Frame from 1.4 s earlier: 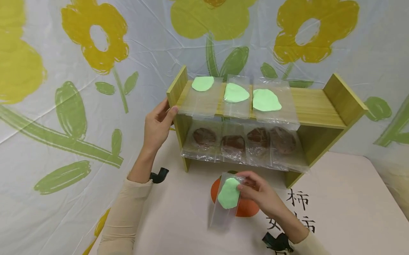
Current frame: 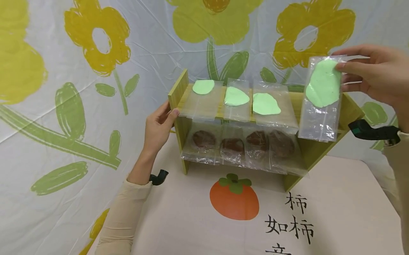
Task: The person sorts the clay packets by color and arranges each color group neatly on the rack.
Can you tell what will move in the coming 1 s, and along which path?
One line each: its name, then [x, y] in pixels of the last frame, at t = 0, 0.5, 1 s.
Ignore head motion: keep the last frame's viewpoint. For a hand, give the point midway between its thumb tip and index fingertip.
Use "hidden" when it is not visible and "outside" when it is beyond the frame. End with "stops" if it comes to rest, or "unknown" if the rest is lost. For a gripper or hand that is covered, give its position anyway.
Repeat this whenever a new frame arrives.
green clay packet in clear plastic: [321, 96] [320, 96] [310, 108]

